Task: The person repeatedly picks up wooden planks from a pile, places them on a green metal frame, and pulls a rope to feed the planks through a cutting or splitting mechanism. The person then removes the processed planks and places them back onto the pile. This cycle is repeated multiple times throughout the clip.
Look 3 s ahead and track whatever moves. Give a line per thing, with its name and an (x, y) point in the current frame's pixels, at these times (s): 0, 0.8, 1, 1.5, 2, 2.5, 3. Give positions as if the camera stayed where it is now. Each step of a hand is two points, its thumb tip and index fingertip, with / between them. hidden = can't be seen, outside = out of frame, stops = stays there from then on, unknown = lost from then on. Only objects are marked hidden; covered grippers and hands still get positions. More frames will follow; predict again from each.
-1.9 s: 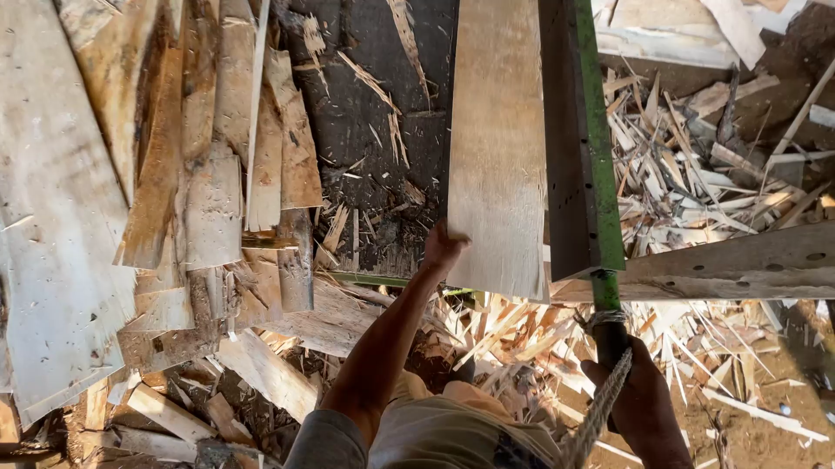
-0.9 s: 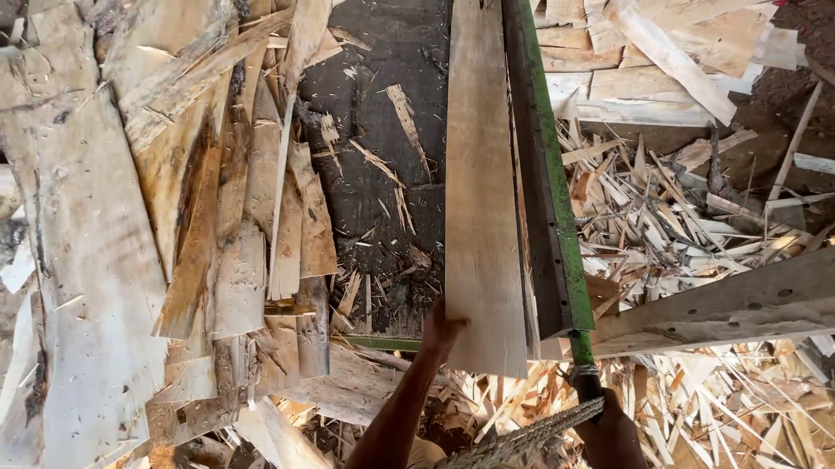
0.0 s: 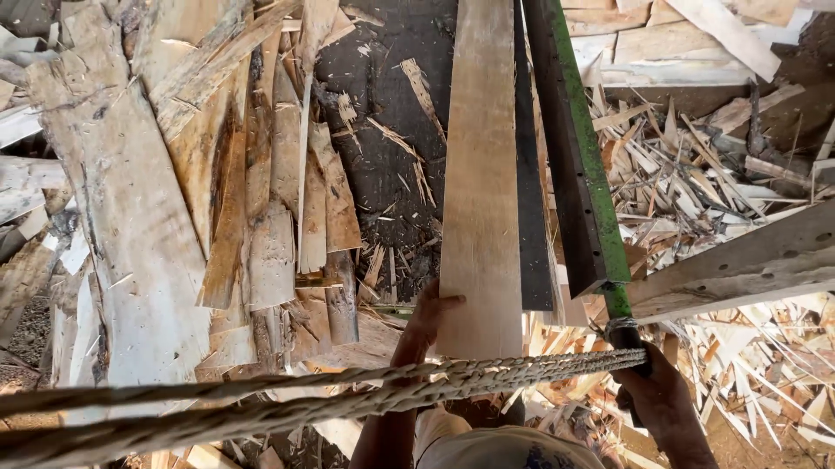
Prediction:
long narrow wood veneer strip: (481, 163) (507, 138) (510, 135) (506, 141) (520, 145) stops
green cutter blade lever: (583, 163) (586, 148) (578, 148) (579, 150) (591, 158) (610, 168) (578, 172)
braided rope: (352, 397) (404, 400) (457, 408) (490, 415) (466, 417) (376, 375) (465, 418)
left hand: (462, 300)/(458, 279) (501, 268)/(493, 250) (503, 266)/(497, 247) (503, 264)/(484, 241) (508, 266)/(475, 231) (674, 340)/(687, 326) (608, 360)/(614, 345)
right hand: (615, 363)/(621, 354) (619, 351)/(626, 330) (609, 356)/(619, 333) (602, 360)/(613, 346) (601, 366)/(610, 351) (622, 351)/(642, 349) (577, 365)/(587, 358)

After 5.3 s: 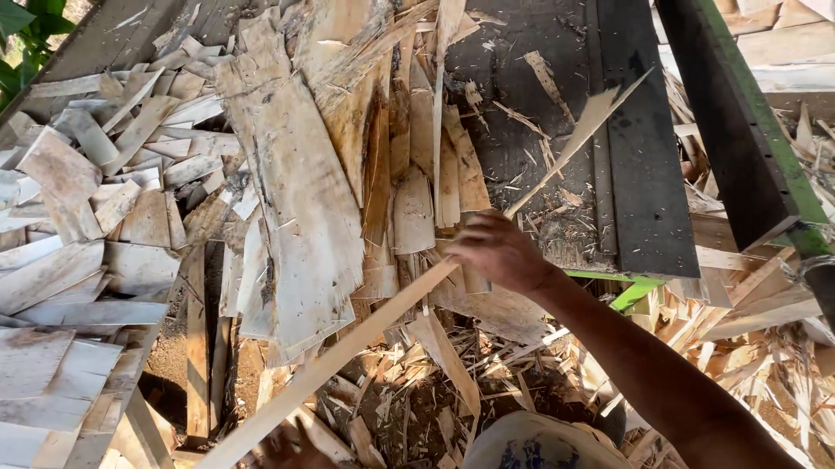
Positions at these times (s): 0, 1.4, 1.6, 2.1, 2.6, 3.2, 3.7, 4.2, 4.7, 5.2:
long narrow wood veneer strip: (424, 284) (325, 267) (320, 250) (547, 145) (663, 162) (658, 116) (631, 109) (629, 122) (651, 99) (651, 99)
green cutter blade lever: (750, 130) (750, 130) (750, 130) (750, 130) (750, 130) outside (760, 40) (733, 66) (741, 72) (746, 66)
braided rope: hidden hidden hidden (648, 76) (648, 76) (540, 256) (617, 288) (684, 288) (643, 296) (747, 267)
left hand: (279, 467)/(284, 412) (247, 289)/(254, 272) (256, 255)/(265, 241) (511, 113)/(511, 112) (639, 315)/(635, 312) (638, 246)/(615, 234) (620, 232)/(610, 225) (625, 231)/(603, 221) (676, 208)/(679, 193) outside
right hand: (448, 263)/(448, 254) (487, 230)/(487, 206) (539, 274)/(537, 254) (671, 358)/(670, 361) (698, 287)/(707, 268) (799, 282)/(789, 261) (761, 282)/(769, 247) (739, 285)/(757, 263) (745, 296)/(752, 276) (786, 292)/(790, 285)

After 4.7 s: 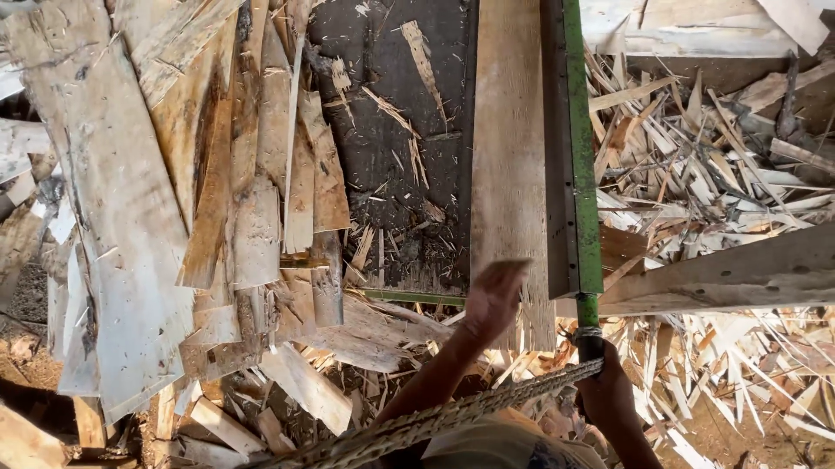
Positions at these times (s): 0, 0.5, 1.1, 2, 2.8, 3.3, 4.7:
long narrow wood veneer strip: (510, 154) (510, 154) (510, 154) (474, 192) (475, 192) (492, 161) (421, 171)
green cutter blade lever: (577, 163) (584, 159) (569, 152) (591, 183) (591, 183) (591, 183) (578, 178)
braided rope: (437, 419) (528, 415) (486, 400) (547, 409) (547, 409) (547, 409) (556, 416)
left hand: (523, 276)/(528, 261) (663, 355)/(685, 345) (553, 286)/(543, 252) (441, 292)/(436, 277) (459, 227)/(445, 228) (471, 219)/(467, 220) (440, 201)/(437, 202)
right hand: (574, 372)/(589, 347) (610, 373)/(618, 364) (578, 361)/(583, 354) (515, 357)/(515, 336) (511, 387)/(512, 368) (488, 358)/(485, 354) (584, 405)/(595, 356)

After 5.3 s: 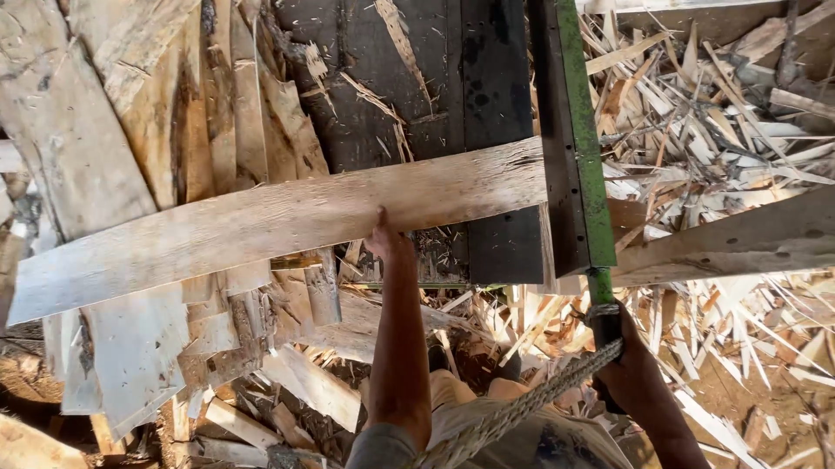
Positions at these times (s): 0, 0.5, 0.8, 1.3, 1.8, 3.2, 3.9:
long narrow wood veneer strip: (287, 219) (272, 204) (275, 179) (284, 186) (283, 181) (290, 143) (279, 149)
green cutter blade lever: (578, 150) (553, 153) (551, 153) (555, 156) (568, 151) (545, 135) (586, 117)
braided rope: (522, 414) (518, 399) (498, 398) (488, 399) (485, 385) (527, 363) (623, 379)
left hand: (381, 205)/(373, 225) (393, 201)/(389, 214) (400, 179)/(401, 197) (410, 197)/(411, 207) (412, 181)/(417, 199) (405, 149)/(394, 170) (707, 315)/(668, 302)
right hand: (591, 354)/(604, 303) (577, 338)/(601, 286) (568, 333)/(596, 287) (575, 331)/(595, 290) (585, 317)/(595, 294) (563, 329)/(587, 293) (619, 343)/(619, 322)

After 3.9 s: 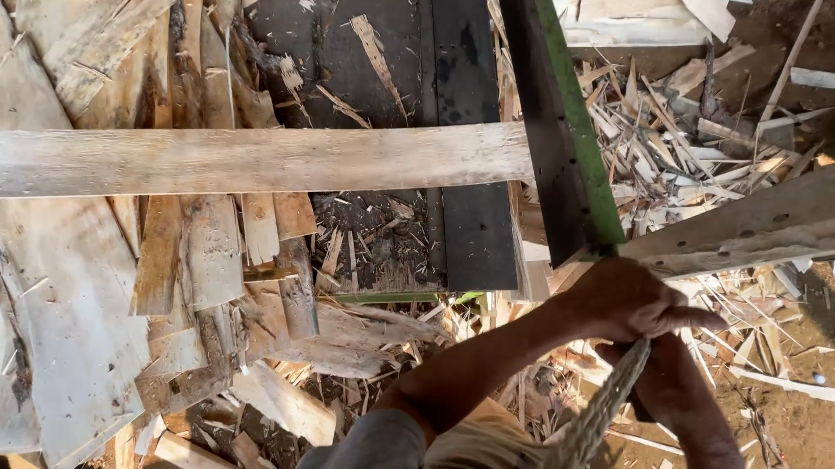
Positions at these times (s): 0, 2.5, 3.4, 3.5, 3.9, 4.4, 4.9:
long narrow wood veneer strip: (254, 160) outside outside outside stops
wide pale veneer sheet: (65, 248) (65, 248) (65, 248) (65, 248) (65, 248) (65, 248) (51, 194)
left hand: (680, 338)/(642, 324) outside outside outside (9, 445)/(25, 431) (135, 396)/(151, 389) (102, 374)/(125, 368)
right hand: (595, 365)/(595, 344) (233, 455)/(226, 436) outside outside outside (110, 415)/(116, 393) (193, 380)/(202, 364)

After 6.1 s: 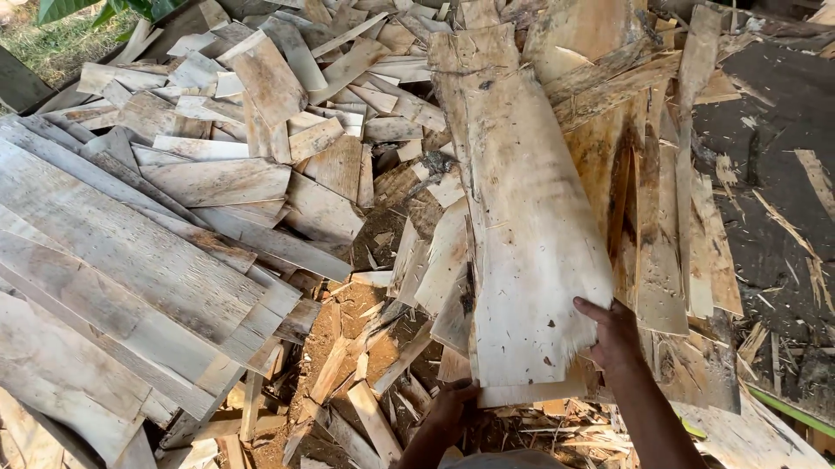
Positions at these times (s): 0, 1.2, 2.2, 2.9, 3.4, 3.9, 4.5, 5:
wide pale veneer sheet: (522, 215) (535, 228) (503, 229) (513, 220) (521, 202) (523, 193) (528, 199) (531, 196)
tan veneer piece with ragged edge: hidden hidden (644, 255) (638, 244) (646, 242) (638, 217) (805, 296) (808, 313)
left hand: (476, 380)/(487, 382) (488, 372)/(479, 352) (438, 384)/(430, 371) (493, 334)/(471, 303) (570, 251)/(547, 216) (562, 208)/(556, 190) (559, 218)/(551, 199) (654, 290)/(666, 274)
right hand: (579, 301)/(594, 295) (505, 396)/(510, 349) (751, 408)/(776, 431) (776, 397)/(786, 385) (717, 316)/(724, 305) (710, 304)/(725, 303) outside outside/(828, 399)

